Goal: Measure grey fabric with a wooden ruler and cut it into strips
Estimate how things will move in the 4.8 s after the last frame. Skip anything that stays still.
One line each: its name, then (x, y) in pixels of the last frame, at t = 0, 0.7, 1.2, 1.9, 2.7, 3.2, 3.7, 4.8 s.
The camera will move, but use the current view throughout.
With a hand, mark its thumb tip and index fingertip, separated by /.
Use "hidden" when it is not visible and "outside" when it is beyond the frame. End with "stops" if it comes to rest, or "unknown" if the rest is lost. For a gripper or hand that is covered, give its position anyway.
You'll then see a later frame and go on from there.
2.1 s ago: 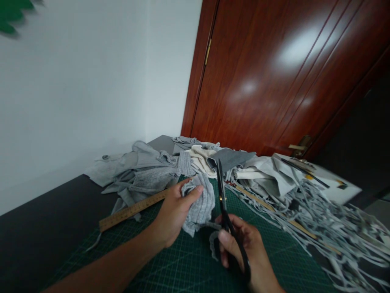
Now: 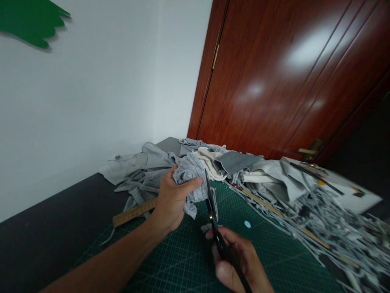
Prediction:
grey ribbed fabric piece: (192, 177) (191, 178) (191, 177) (190, 178) (191, 178) (190, 182) (187, 183) (192, 187)
left hand: (207, 179)/(196, 166) (207, 180)/(196, 166) (205, 179)/(196, 165) (205, 179)/(196, 165) (205, 182)/(198, 168) (202, 173)/(198, 170) (200, 170)/(196, 169) (204, 177)/(199, 177)
right hand: (217, 273)/(205, 242) (214, 270)/(208, 248) (209, 268)/(207, 249) (209, 270)/(207, 248) (206, 265)/(208, 251) (206, 269)/(206, 251) (204, 271)/(206, 257) (207, 272)/(206, 253)

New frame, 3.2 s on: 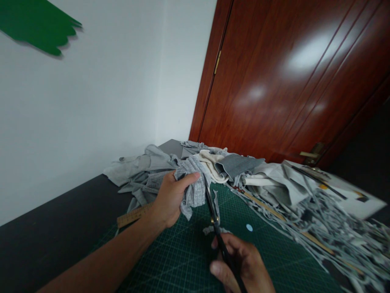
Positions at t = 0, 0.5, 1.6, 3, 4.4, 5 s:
grey ribbed fabric piece: (193, 184) (191, 185) (195, 189) (195, 192) (194, 200) (193, 203)
left hand: (205, 176)/(201, 172) (204, 173)/(200, 171) (207, 179)/(202, 180) (205, 176)/(201, 173) (208, 180)/(204, 177) (207, 183)/(204, 183)

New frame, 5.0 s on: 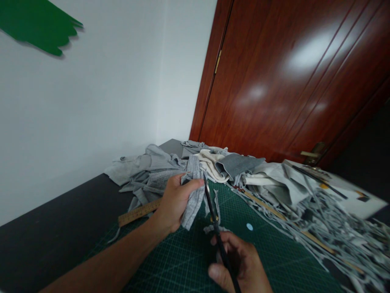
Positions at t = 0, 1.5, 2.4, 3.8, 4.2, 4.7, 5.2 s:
black tailor scissors: (216, 230) (217, 230) (218, 229) (218, 230) (220, 229) (246, 213) (266, 209)
grey ribbed fabric piece: (193, 202) (196, 204) (198, 209) (199, 208) (199, 209) (206, 250) (215, 213)
left hand: (207, 182)/(204, 182) (209, 180)/(205, 178) (211, 185)/(209, 187) (210, 184)/(209, 187) (211, 185)/(208, 187) (232, 244)/(223, 234) (213, 203)/(210, 204)
right hand: (206, 271)/(209, 250) (207, 265)/(210, 249) (212, 269)/(210, 245) (207, 261)/(210, 253) (207, 253)/(212, 244) (226, 228)/(234, 220) (248, 210)/(251, 209)

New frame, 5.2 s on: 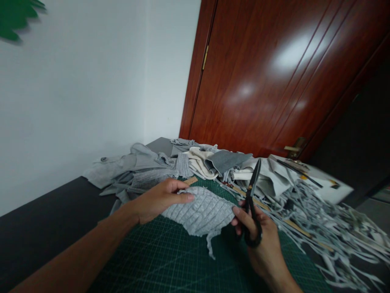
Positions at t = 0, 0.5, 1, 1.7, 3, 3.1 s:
black tailor scissors: (250, 203) (250, 203) (254, 201) (255, 201) (230, 208) (233, 213)
grey ribbed fabric piece: (201, 212) (201, 212) (202, 212) (202, 210) (205, 242) (204, 231)
left hand: (198, 201)/(196, 202) (197, 184)/(195, 196) (193, 176)/(193, 193) (196, 179)/(193, 193) (219, 235)/(207, 226) (214, 221)/(204, 216)
right hand: (233, 206)/(237, 204) (234, 206)/(239, 205) (238, 204)/(243, 204) (239, 203)/(243, 203) (214, 223)/(220, 216) (217, 219)/(223, 211)

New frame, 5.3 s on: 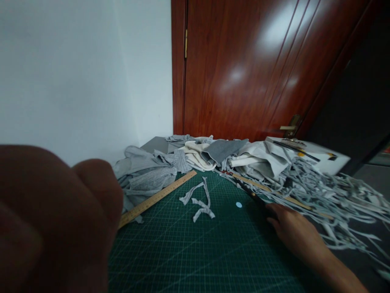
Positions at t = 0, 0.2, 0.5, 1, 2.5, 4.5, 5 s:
grey ribbed fabric piece: hidden hidden hidden hidden (211, 198) hidden (120, 174)
right hand: (273, 216)/(266, 207) (273, 218)/(267, 209) (273, 219)/(266, 210) (272, 217)/(267, 209) (233, 192)/(233, 177) unknown

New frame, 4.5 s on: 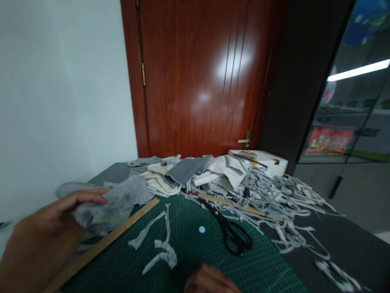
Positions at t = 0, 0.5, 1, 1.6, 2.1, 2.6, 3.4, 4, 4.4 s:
grey ribbed fabric piece: (139, 189) (139, 189) (131, 187) (156, 185) (141, 193) (140, 192) stops
grey fabric strip: hidden hidden hidden hidden (188, 195) (170, 205) (173, 203) stops
curved grey fabric scrap: (163, 256) (163, 256) (163, 256) (163, 256) (163, 256) (163, 256) (169, 255) (179, 247) (201, 230)

